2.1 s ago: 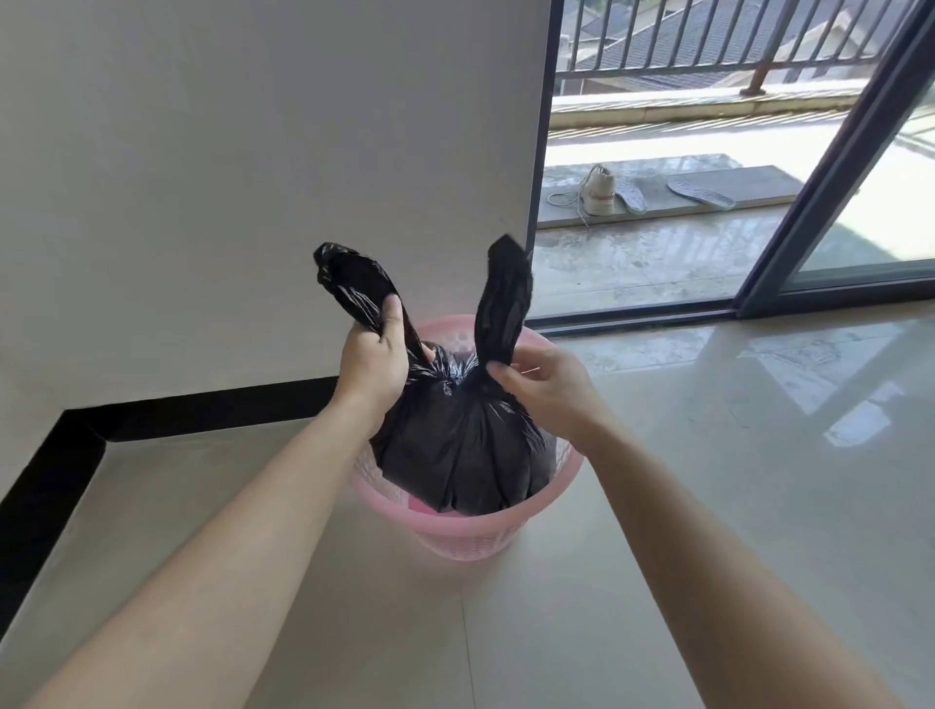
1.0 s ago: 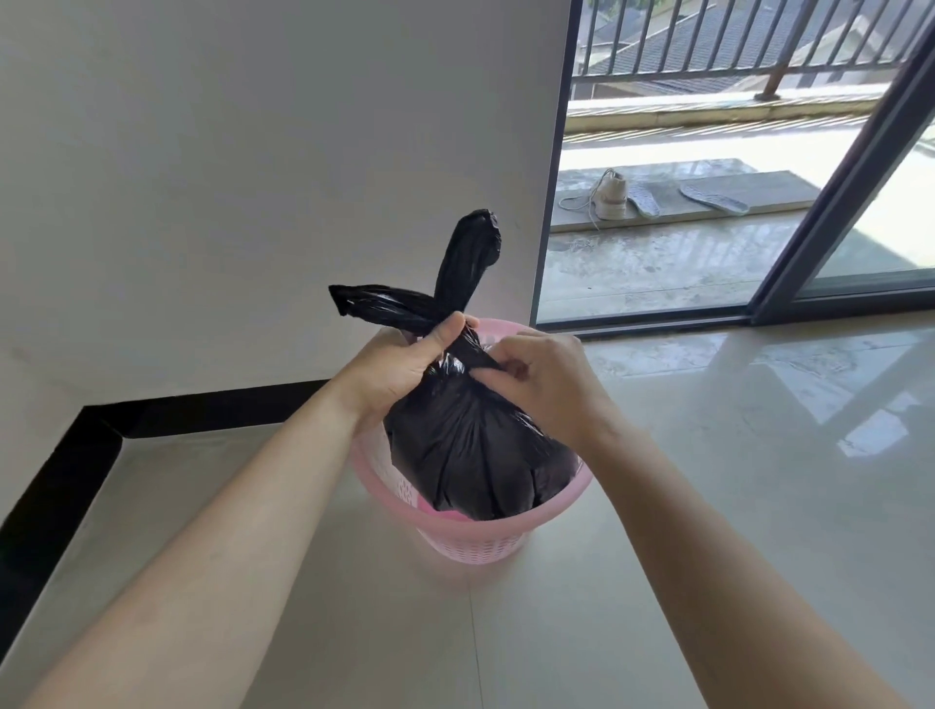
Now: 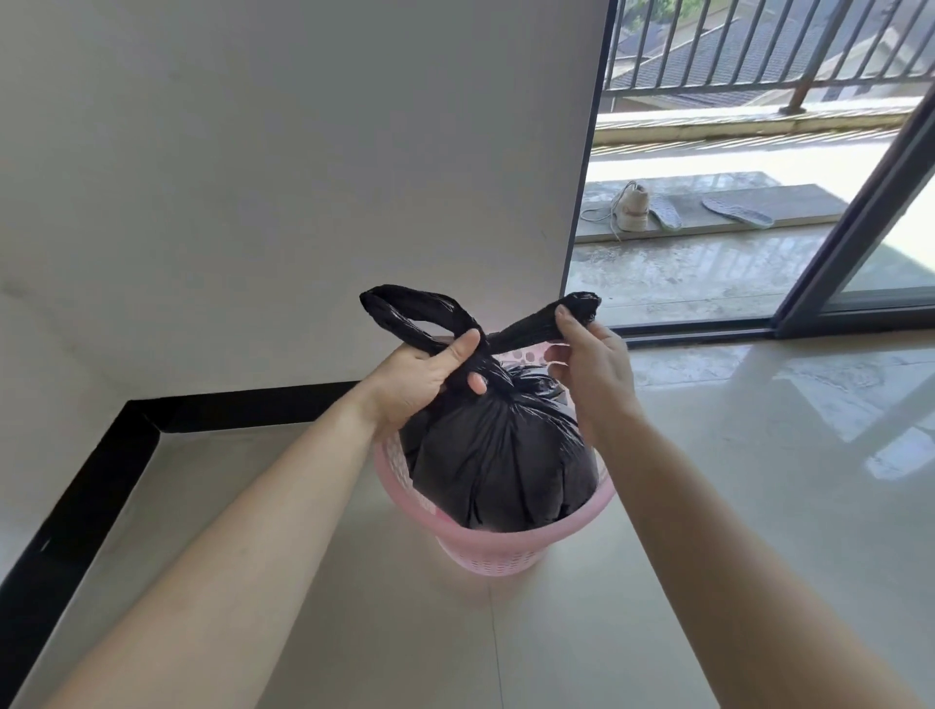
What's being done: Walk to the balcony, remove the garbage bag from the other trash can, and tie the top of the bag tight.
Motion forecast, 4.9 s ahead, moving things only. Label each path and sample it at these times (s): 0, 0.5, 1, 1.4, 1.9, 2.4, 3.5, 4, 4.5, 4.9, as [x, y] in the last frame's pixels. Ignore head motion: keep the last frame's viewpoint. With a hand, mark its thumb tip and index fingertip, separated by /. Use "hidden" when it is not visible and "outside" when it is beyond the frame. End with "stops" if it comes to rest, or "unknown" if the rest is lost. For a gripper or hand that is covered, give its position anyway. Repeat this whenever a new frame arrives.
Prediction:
filled black garbage bag: [500, 446] [516, 457] [512, 455] [517, 423] [513, 445] [513, 453] [494, 449] [498, 451] [488, 420] [514, 18]
left hand: [477, 332]/[493, 372] [484, 371]/[520, 369] [498, 341]/[506, 358] [484, 375]/[464, 361] [484, 371]/[466, 353] [488, 365]/[497, 349] [449, 378]/[430, 363] [497, 415]/[481, 365] [461, 359]/[454, 358] outside
right hand: [554, 306]/[545, 325] [586, 315]/[575, 323] [554, 358]/[546, 352] [557, 348]/[545, 316] [506, 379]/[514, 387] [498, 388]/[511, 385] [530, 385]/[535, 387] [529, 374]/[531, 373] [512, 333]/[515, 336] outside

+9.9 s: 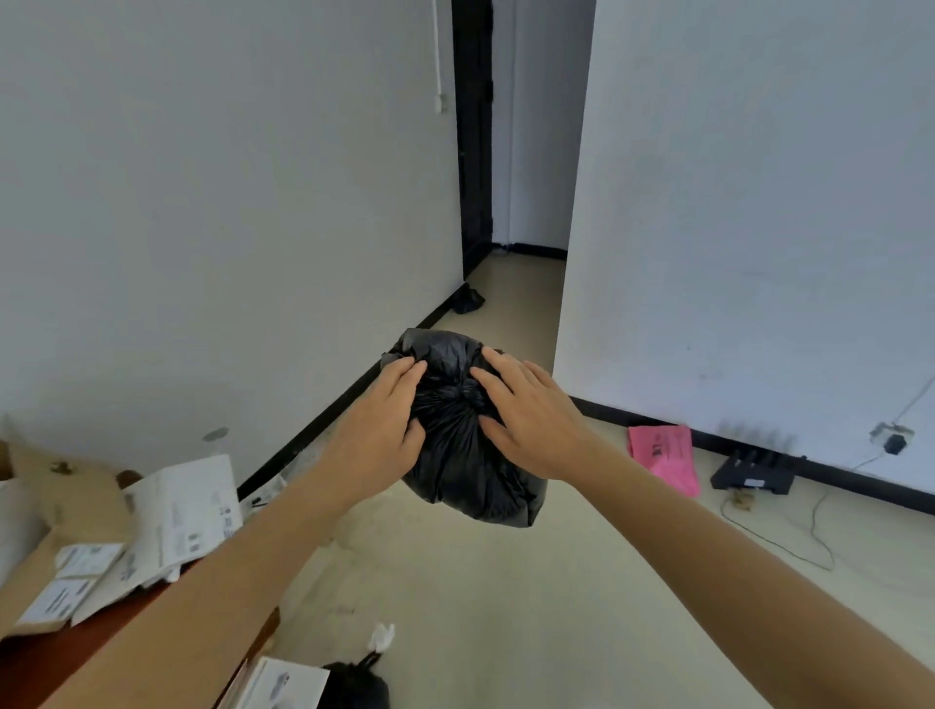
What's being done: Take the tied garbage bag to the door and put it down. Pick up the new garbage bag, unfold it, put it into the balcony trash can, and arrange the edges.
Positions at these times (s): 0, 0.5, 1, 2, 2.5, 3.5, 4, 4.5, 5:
filled black garbage bag: [460, 428] [450, 276] [473, 219] [472, 198] [468, 241] [458, 315] [458, 315] hidden hidden
left hand: [414, 413]/[418, 360] [421, 244]/[426, 218] [459, 191]/[463, 173] [461, 175]/[464, 166] [460, 213]/[457, 211] [451, 263]/[446, 263] [433, 195]/[423, 192] [388, 167]/[375, 162] [397, 204]/[390, 202]
right hand: [481, 415]/[476, 367] [457, 251]/[459, 231] [482, 200]/[482, 187] [478, 179]/[477, 172] [475, 216]/[473, 214] [466, 266]/[466, 264] [440, 192]/[437, 185] [380, 173]/[369, 161] [359, 228]/[339, 220]

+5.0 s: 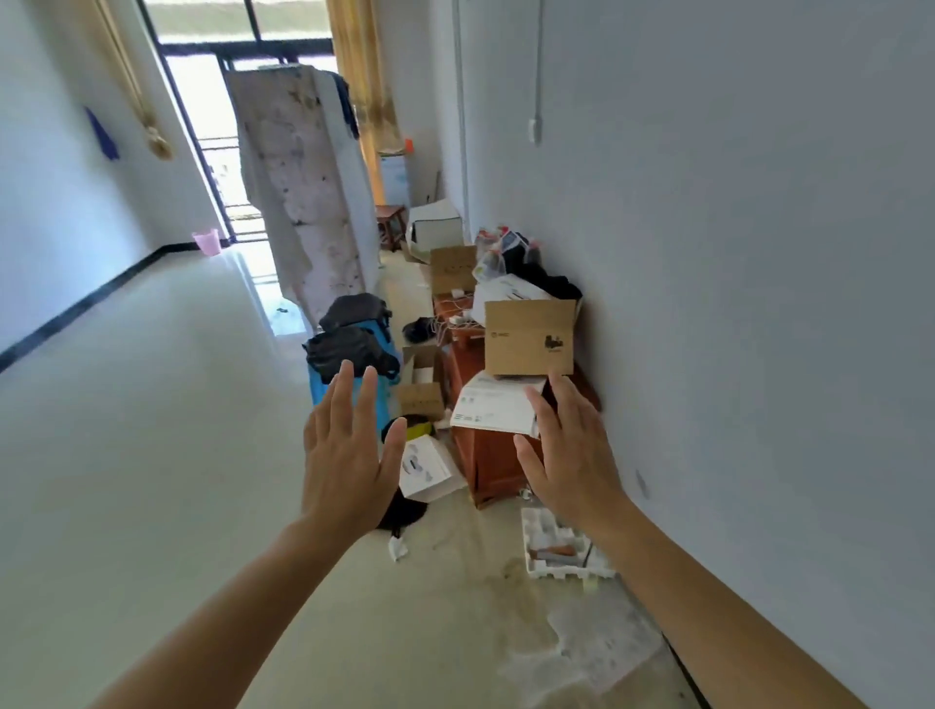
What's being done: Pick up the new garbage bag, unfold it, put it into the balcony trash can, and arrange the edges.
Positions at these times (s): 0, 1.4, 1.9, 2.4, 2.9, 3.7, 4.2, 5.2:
empty black garbage bag: [351, 351] [351, 351] [351, 351] [351, 351] [322, 346] [181, 243] [172, 249] [137, 220]
left hand: [397, 420]/[369, 372] [251, 234]/[244, 225] [272, 255]/[268, 248] [313, 322]/[314, 321] [294, 337]/[298, 340] [150, 236]/[148, 233] [162, 224]/[158, 226] [147, 202]/[149, 201]
right hand: [522, 440]/[534, 393] [297, 245]/[304, 231] [321, 267]/[329, 260] [345, 325]/[353, 322] [334, 333]/[337, 330] [192, 230]/[194, 233] [175, 230]/[172, 230] [172, 197]/[169, 198]

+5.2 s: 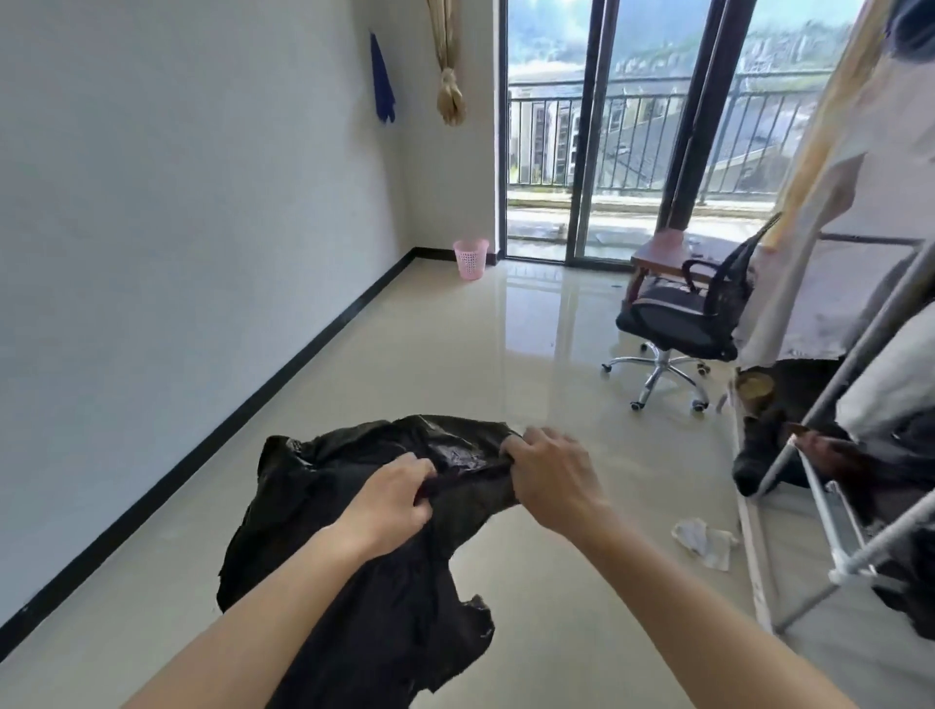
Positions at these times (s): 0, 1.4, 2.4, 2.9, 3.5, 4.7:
empty black garbage bag: [365, 563] [472, 221] [463, 177] [468, 183] [466, 216] [471, 256]
left hand: [423, 497]/[430, 493] [446, 187]/[451, 186] [444, 160]/[436, 159] [456, 174]/[454, 173] [454, 208]/[460, 204] [458, 242]/[461, 242]
right hand: [528, 469]/[512, 464] [487, 175]/[497, 181] [486, 155]/[485, 155] [478, 170]/[480, 167] [471, 207]/[472, 206] [472, 244]/[477, 247]

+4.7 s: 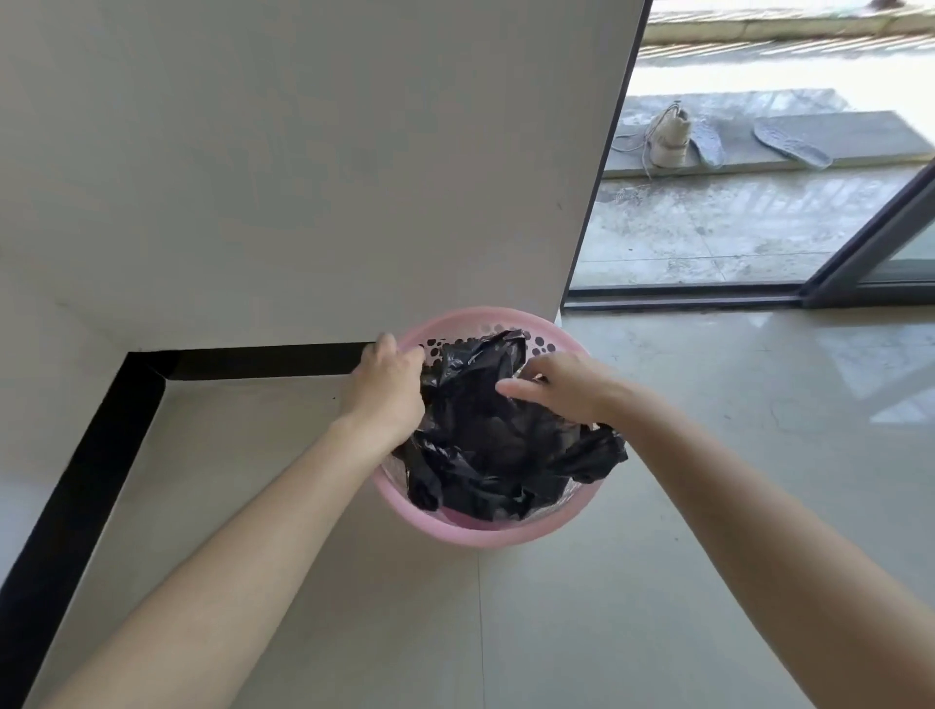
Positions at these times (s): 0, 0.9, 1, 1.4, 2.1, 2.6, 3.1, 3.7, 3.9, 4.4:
empty black garbage bag: [489, 431] [487, 402] [488, 408] [490, 414] [477, 353] [454, 362] [454, 356] [455, 368] [455, 373] [455, 377]
pink plastic trash can: [486, 439] [491, 454] [490, 460] [492, 469] [483, 401] [463, 403] [457, 401] stops
left hand: [394, 383]/[408, 370] [391, 340]/[393, 359] [396, 355]/[393, 375] [370, 387]/[357, 397] [392, 320]/[368, 321] [327, 398]/[326, 401] [324, 423]/[339, 404] [341, 431]/[365, 446] [348, 438]/[384, 462] [395, 403]/[316, 373]
right hand: [501, 390]/[531, 398] [568, 335]/[577, 355] [571, 348]/[572, 369] [583, 355]/[595, 368] [555, 345]/[572, 341] [582, 362]/[557, 381] [581, 412]/[570, 425] [567, 381]/[546, 398] [562, 394]/[550, 404] [568, 337]/[585, 336]

